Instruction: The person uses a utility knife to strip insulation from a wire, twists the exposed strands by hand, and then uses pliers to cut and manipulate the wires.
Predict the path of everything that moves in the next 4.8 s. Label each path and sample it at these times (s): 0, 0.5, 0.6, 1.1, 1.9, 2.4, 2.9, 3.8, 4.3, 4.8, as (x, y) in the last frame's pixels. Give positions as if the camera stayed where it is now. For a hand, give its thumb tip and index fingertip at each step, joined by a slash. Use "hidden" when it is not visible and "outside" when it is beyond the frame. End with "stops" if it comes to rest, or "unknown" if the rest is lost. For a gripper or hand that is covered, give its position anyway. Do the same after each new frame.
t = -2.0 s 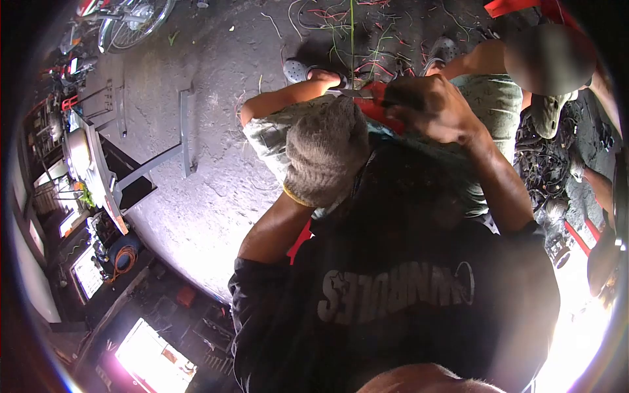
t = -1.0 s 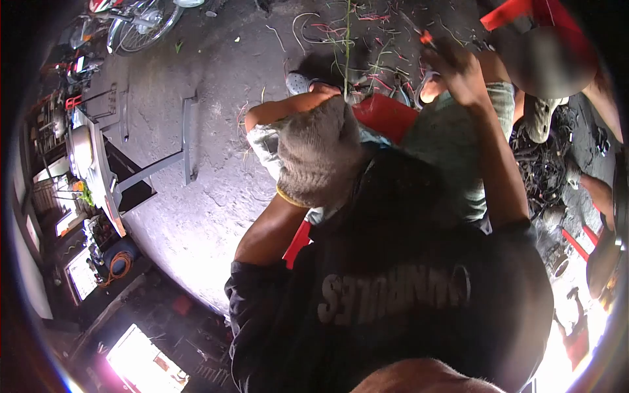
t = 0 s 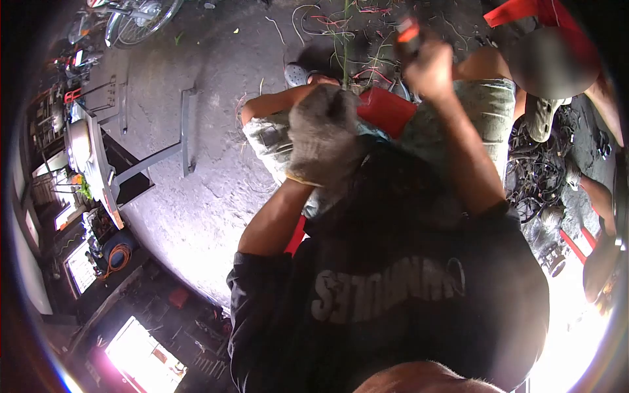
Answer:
red and black utility knife: (408, 35) (363, 86) (363, 86) (366, 84) (367, 83) (367, 71) (376, 67) (405, 43) (371, 78) (366, 80)
long green wire: (346, 51) (336, 53) (335, 53) (337, 52) (342, 47) (343, 43) (343, 42) (351, 37) (340, 44) (345, 44)
left hand: (352, 102)/(350, 96) (334, 97)/(334, 96) (335, 97)/(333, 96) (339, 100)/(336, 100) (342, 101)/(339, 95) (345, 95)/(342, 95) (342, 96)/(342, 93) (345, 98)/(353, 90) (342, 91)/(337, 95) (344, 99)/(342, 94)
right hand: (388, 50)/(394, 33) (371, 102)/(365, 86) (371, 101)/(365, 85) (378, 95)/(369, 74) (369, 98)/(365, 81) (378, 78)/(375, 63) (374, 82)/(376, 62) (392, 50)/(393, 39) (373, 94)/(371, 75) (368, 93)/(364, 79)

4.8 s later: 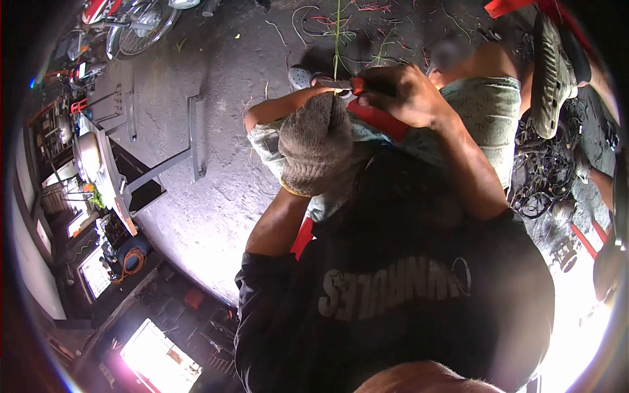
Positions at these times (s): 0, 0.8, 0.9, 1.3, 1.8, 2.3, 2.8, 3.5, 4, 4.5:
red and black utility knife: (362, 86) (361, 85) (361, 85) (405, 36) (364, 82) (405, 42) (359, 81) (361, 79) (360, 80) (370, 81)
left hand: (339, 108)/(337, 103) (339, 105)/(339, 100) (339, 107)/(339, 102) (341, 99)/(351, 93) (342, 103)/(344, 99) (339, 99)/(341, 97) (340, 115)/(334, 104) (350, 117)/(341, 107) (347, 112)/(344, 103) (350, 116)/(344, 108)
right hand: (363, 100)/(359, 84) (361, 101)/(357, 81) (360, 100)/(357, 81) (397, 48)/(396, 37) (363, 96)/(359, 82) (394, 59)/(395, 49) (362, 79)/(353, 80) (355, 77)/(352, 82) (356, 82)/(353, 82) (366, 90)/(360, 93)

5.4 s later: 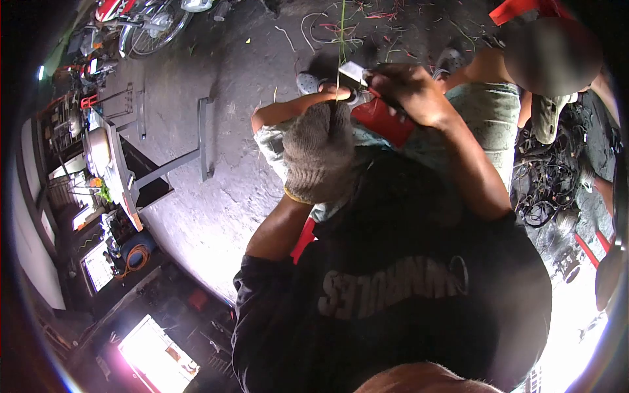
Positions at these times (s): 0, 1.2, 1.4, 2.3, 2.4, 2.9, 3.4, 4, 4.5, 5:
red and black utility knife: (374, 81) (362, 60) (365, 60) (395, 65) (399, 61) (393, 58) (374, 77) (373, 70) (400, 29) (368, 63)
long green wire: (340, 52) (352, 22) (351, 21) (339, 42) (344, 45) (348, 47) (346, 41) stops
left hand: (347, 113)/(343, 108) (361, 129)/(362, 109) (348, 108)/(347, 97) (365, 87)/(366, 75) (362, 87)/(364, 76) (361, 93)/(371, 86) (349, 82)/(345, 83) (350, 80)/(351, 78) (341, 69)/(346, 71) (347, 73)/(346, 77)
right hand: (370, 84)/(365, 89) (353, 70)/(354, 75) (354, 79)/(357, 79) (377, 81)/(379, 76) (384, 70)/(385, 68) (387, 72)/(387, 65) (372, 90)/(368, 75) (381, 75)/(372, 65) (392, 33)/(391, 23) (363, 71)/(365, 65)

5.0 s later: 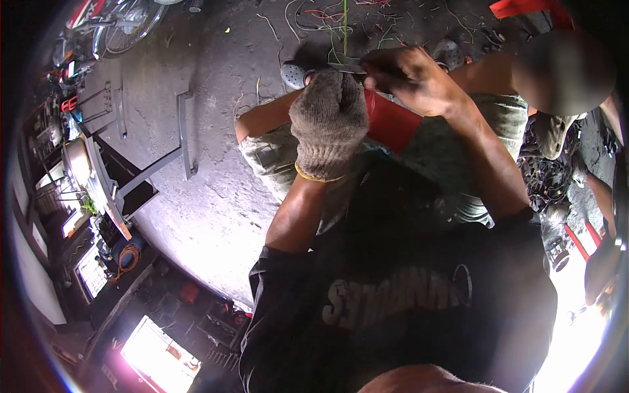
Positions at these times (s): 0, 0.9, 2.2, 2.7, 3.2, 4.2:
red and black utility knife: (372, 70) (374, 68) (375, 67) (410, 19) (370, 61) (422, 14)
long green wire: (345, 40) (347, 37) (348, 37) (348, 29) (341, 33) (350, 28)
left hand: (348, 84)/(347, 89) (352, 85)/(349, 83) (357, 89)/(348, 81) (347, 76)/(350, 71) (343, 81)/(344, 77) (349, 80)/(356, 73)
right hand: (367, 81)/(367, 70) (366, 82)/(369, 69) (367, 81)/(370, 72) (403, 20)/(403, 18) (366, 64)/(365, 59) (413, 21)/(413, 15)

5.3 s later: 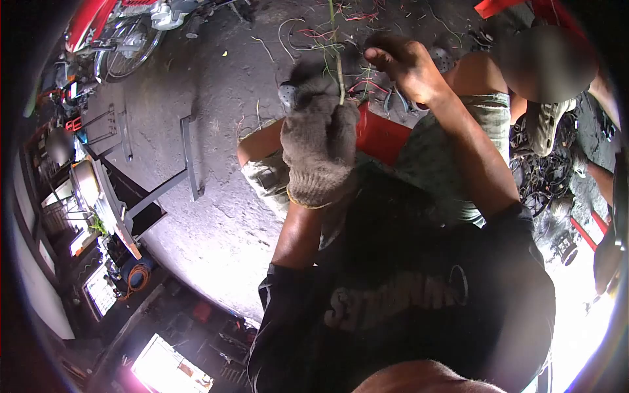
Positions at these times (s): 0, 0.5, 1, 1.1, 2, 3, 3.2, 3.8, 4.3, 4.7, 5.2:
red and black utility knife: (377, 46) (381, 46) (380, 57) (378, 61) (377, 63) (364, 81) (363, 78) (357, 79) (351, 79) (346, 70) (346, 51)
long green wire: (338, 56) (349, 45) (345, 52) (345, 52) (348, 54) (332, 49) (332, 50) (325, 52) (319, 55) (310, 50) (308, 50)
left hand: (344, 109)/(340, 93) (374, 118)/(375, 99) (368, 116)/(367, 103) (369, 116)/(368, 103) (355, 80)/(359, 70) (340, 87)/(336, 89) (340, 85)/(336, 87) (334, 84)/(329, 85) (325, 87)/(324, 76) (320, 81)/(318, 75) (315, 80)/(308, 79)
right hand: (365, 53)/(366, 50) (373, 52)/(370, 54) (354, 69)/(357, 68) (356, 73)/(356, 72) (354, 79)/(354, 77) (369, 90)/(357, 76) (370, 82)/(357, 70) (354, 87)/(351, 77) (350, 85)/(347, 73) (347, 73)/(341, 65) (350, 53)/(344, 45)

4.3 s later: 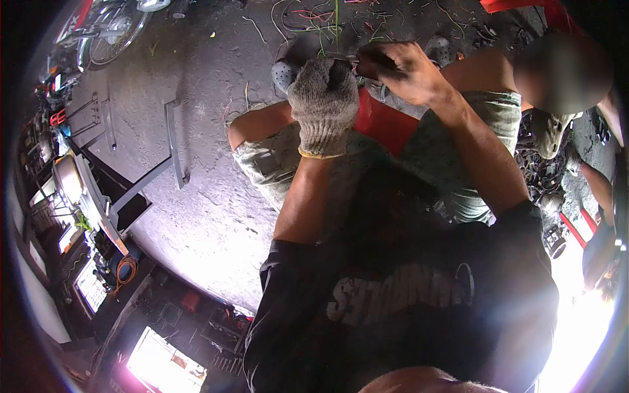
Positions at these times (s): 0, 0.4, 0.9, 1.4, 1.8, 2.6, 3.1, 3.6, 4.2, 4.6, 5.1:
red and black utility knife: (369, 63) (365, 53) (367, 32) (353, 54) (378, 18) (360, 23) (357, 39) (359, 47) (366, 43) (365, 36) (364, 42)
long green wire: (337, 33) (329, 27) (325, 27) (322, 32) (320, 26) (329, 20) (338, 17) (341, 16) (343, 18) (335, 15) (335, 20)
left hand: (342, 70)/(340, 58) (338, 62)/(335, 55) (331, 60)/(323, 59) (330, 67)/(325, 61) (329, 61)/(320, 61) (347, 58)/(340, 62) (366, 69)/(366, 75) (349, 60)/(350, 45) (348, 61)/(352, 46) (334, 42)/(347, 43) (346, 60)/(349, 49)
right hand: (368, 69)/(363, 56) (366, 56)/(359, 46) (372, 34)/(366, 26) (350, 63)/(344, 50) (370, 26)/(375, 13) (348, 31)/(354, 25) (355, 53)/(353, 45) (360, 59)/(359, 44) (369, 55)/(364, 28) (366, 50)/(362, 25) (372, 45)/(363, 30)

